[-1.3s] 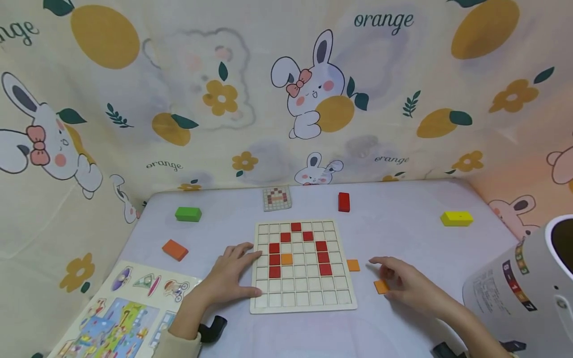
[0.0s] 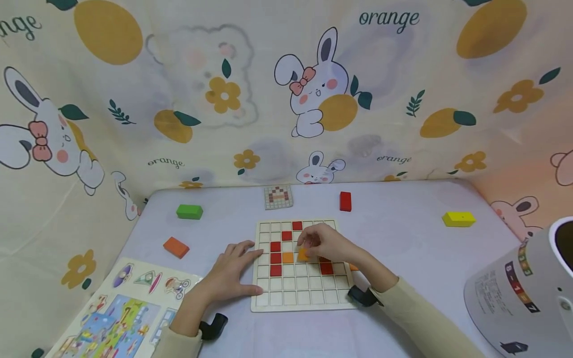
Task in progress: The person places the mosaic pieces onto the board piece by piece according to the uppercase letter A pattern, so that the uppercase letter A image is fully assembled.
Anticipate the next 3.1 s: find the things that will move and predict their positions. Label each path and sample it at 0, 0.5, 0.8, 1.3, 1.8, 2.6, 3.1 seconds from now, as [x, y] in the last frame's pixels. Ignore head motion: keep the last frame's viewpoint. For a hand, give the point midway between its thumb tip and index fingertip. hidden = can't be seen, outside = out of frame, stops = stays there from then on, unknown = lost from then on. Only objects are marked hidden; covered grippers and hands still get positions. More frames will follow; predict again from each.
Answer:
orange square mosaic tile: [354, 266] [354, 266] [354, 266] [354, 266] [354, 263] [326, 249] [312, 257]
right hand: [308, 251] [305, 251] [307, 256] [306, 270] [352, 259] [329, 248] [315, 255]

